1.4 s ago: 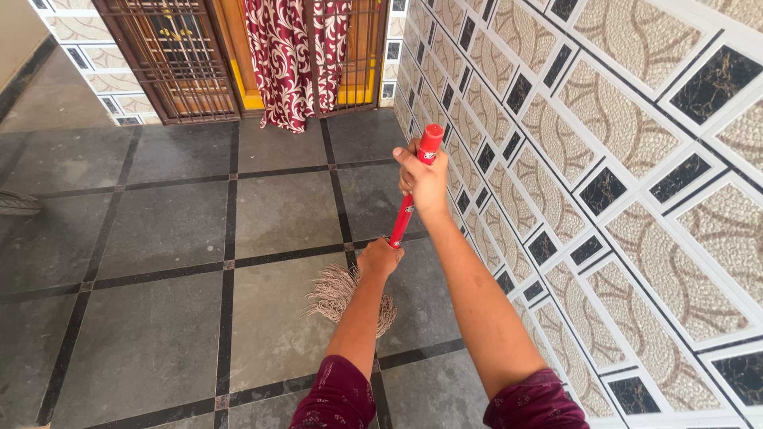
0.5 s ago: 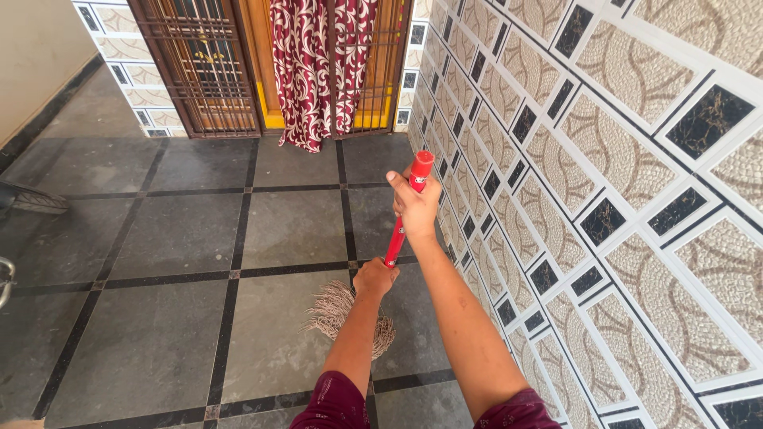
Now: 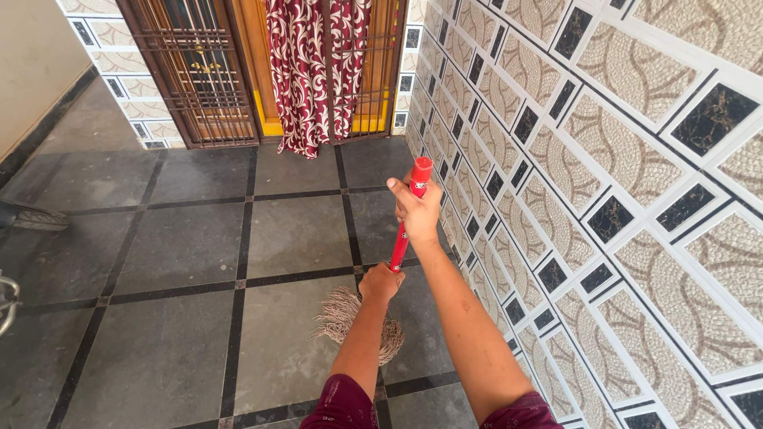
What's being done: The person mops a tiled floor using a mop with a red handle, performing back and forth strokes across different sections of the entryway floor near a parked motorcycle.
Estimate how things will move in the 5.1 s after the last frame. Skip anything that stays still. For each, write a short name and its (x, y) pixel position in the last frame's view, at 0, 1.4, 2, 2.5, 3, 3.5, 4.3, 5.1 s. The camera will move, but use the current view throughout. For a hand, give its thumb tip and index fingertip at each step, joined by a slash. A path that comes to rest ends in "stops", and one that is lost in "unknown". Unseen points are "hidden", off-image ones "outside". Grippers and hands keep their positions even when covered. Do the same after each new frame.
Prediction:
red-handled string mop: (393, 269) (360, 266) (361, 280) (374, 249) (360, 257) (365, 244) (340, 256) (315, 266)
left hand: (402, 276)/(391, 276) (369, 270)/(357, 274) (367, 264)/(360, 260) (380, 256)/(367, 254) (361, 258)/(348, 258) (368, 250)/(357, 250) (345, 259)/(333, 260) (318, 268)/(309, 270)
right hand: (391, 180)/(408, 193) (323, 193)/(343, 201) (349, 258)/(367, 263) (357, 170)/(376, 180) (341, 216)/(361, 224) (359, 168)/(380, 174) (335, 203)/(353, 211) (308, 240)/(329, 247)

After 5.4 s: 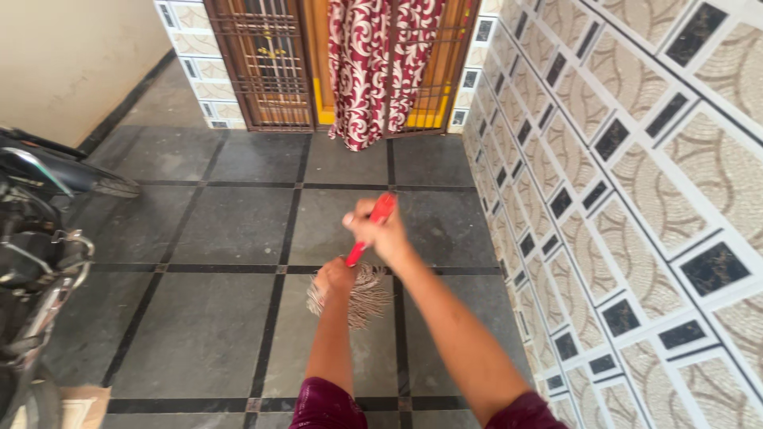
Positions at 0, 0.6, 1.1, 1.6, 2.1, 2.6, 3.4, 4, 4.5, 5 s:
red-handled string mop: (351, 263) (320, 251) (305, 249) (282, 249) (279, 246) (255, 246) (250, 267) (295, 285) (375, 291) (412, 287)
left hand: (360, 266)/(347, 265) (335, 260)/(322, 254) (324, 254)/(315, 252) (304, 252)/(296, 246) (301, 252)/(290, 251) (282, 253)/(275, 249) (277, 269)/(267, 267) (314, 285)/(303, 281) (387, 288)/(375, 283) (419, 290)/(407, 286)
right hand: (347, 220)/(366, 230) (301, 195)/(318, 205) (277, 182)/(302, 183) (251, 196)/(270, 205) (247, 172)/(272, 180) (205, 169)/(229, 174) (186, 211)/(215, 215) (264, 241)/(288, 252) (354, 232)/(372, 246) (406, 211)/(426, 227)

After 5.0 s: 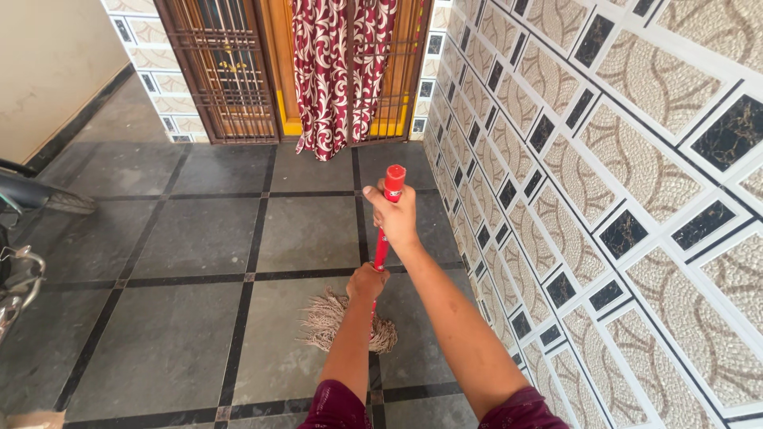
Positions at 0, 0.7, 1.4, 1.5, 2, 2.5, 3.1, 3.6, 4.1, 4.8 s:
red-handled string mop: (378, 265) (396, 267) (395, 277) (395, 280) (368, 310) (355, 334) (389, 343) (403, 344) (378, 343) (414, 329)
left hand: (387, 273)/(377, 271) (400, 271)/(392, 273) (413, 272)/(398, 272) (413, 276)/(400, 276) (386, 307)/(375, 301) (375, 321)/(362, 320) (397, 330)/(385, 326) (407, 332)/(399, 324) (409, 304)/(403, 301) (428, 321)/(415, 320)
right hand: (364, 190)/(382, 203) (398, 188)/(418, 201) (389, 223)/(406, 235) (390, 229)/(406, 243) (352, 270)/(375, 285) (329, 314)/(353, 322) (388, 299)/(413, 311) (412, 284)/(442, 295) (362, 380)/(390, 368) (390, 303)/(422, 307)

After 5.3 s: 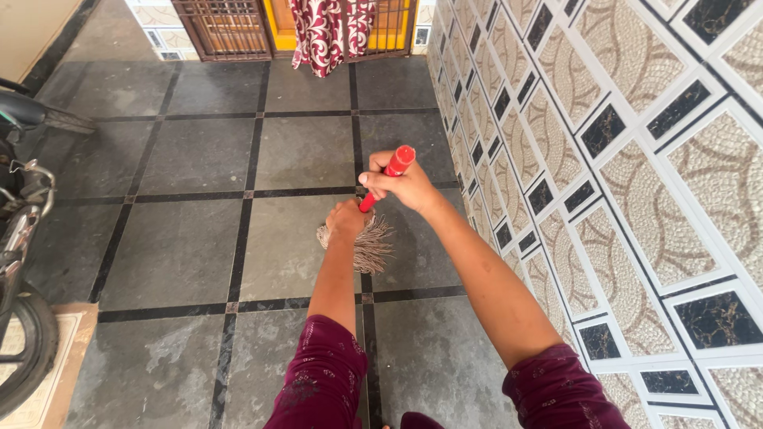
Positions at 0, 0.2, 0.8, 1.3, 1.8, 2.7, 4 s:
red-handled string mop: (365, 209) (366, 212) (423, 208) (434, 218) (440, 220) (409, 225) (409, 204)
left hand: (374, 213)/(364, 206) (374, 216)/(366, 208) (436, 216)/(426, 207) (462, 207)/(467, 201) (447, 228)/(442, 225) (416, 231)/(405, 225) (410, 204)/(402, 197)
right hand: (362, 178)/(385, 185) (363, 179)/(387, 188) (409, 175)/(427, 188) (412, 180)/(430, 189) (416, 162)/(437, 166) (406, 159)/(426, 171) (391, 183)/(407, 185)

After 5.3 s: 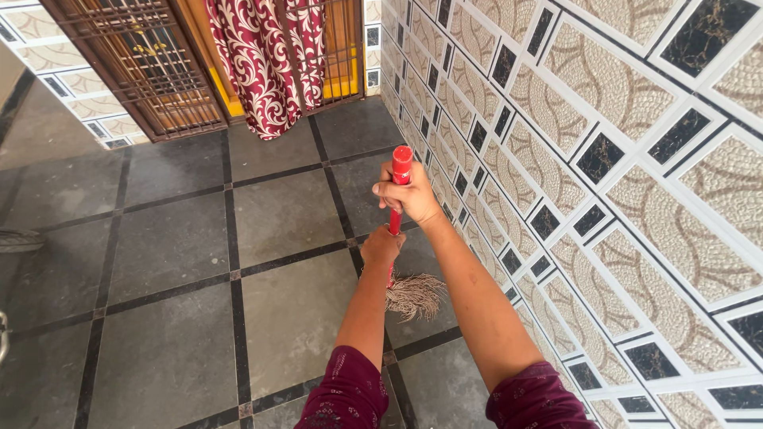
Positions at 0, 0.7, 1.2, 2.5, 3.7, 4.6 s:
red-handled string mop: (393, 234) (373, 224) (379, 213) (367, 213) (321, 201) (314, 204)
left hand: (403, 236)/(393, 233) (385, 227)/(374, 228) (391, 218)/(380, 216) (380, 216)/(372, 214) (336, 208)/(327, 207) (327, 212)/(316, 211)
right hand: (376, 188)/(394, 194) (338, 179)/(356, 181) (348, 157)/(365, 157) (338, 168)/(355, 164) (289, 152)/(308, 152) (299, 169)/(309, 172)

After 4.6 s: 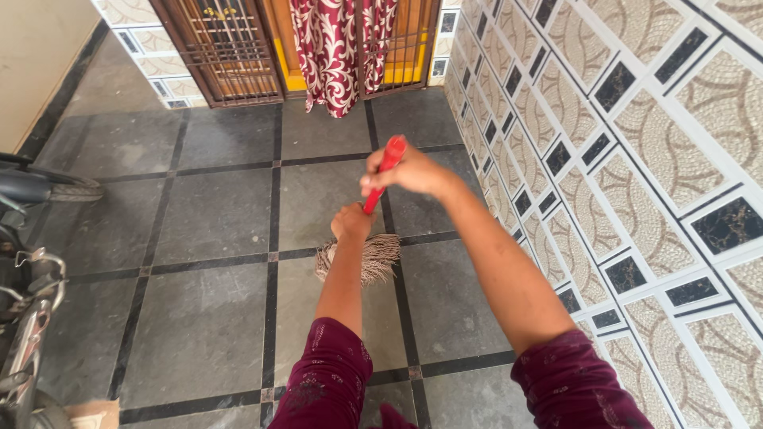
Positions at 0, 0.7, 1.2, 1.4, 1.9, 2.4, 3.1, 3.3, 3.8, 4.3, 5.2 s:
red-handled string mop: (367, 212) (405, 213) (378, 209) (360, 213) (338, 212) (349, 203) (298, 223) (298, 222) (314, 212) (277, 227) (252, 228)
left hand: (376, 216)/(364, 212) (412, 222)/(403, 216) (390, 210)/(379, 203) (372, 213)/(360, 208) (349, 216)/(338, 210) (363, 212)/(351, 208) (310, 224)/(302, 222) (314, 225)/(302, 223) (332, 219)/(324, 214) (298, 226)/(285, 228) (277, 231)/(267, 227)
right hand: (364, 184)/(373, 187) (384, 118)/(410, 134) (351, 153)/(360, 151) (341, 179)/(348, 171) (331, 148)/(338, 138) (328, 133)/(337, 124) (289, 193)/(297, 186) (290, 176)/(295, 167) (277, 143)/(285, 136) (237, 212)/(246, 198) (195, 161)/(214, 157)

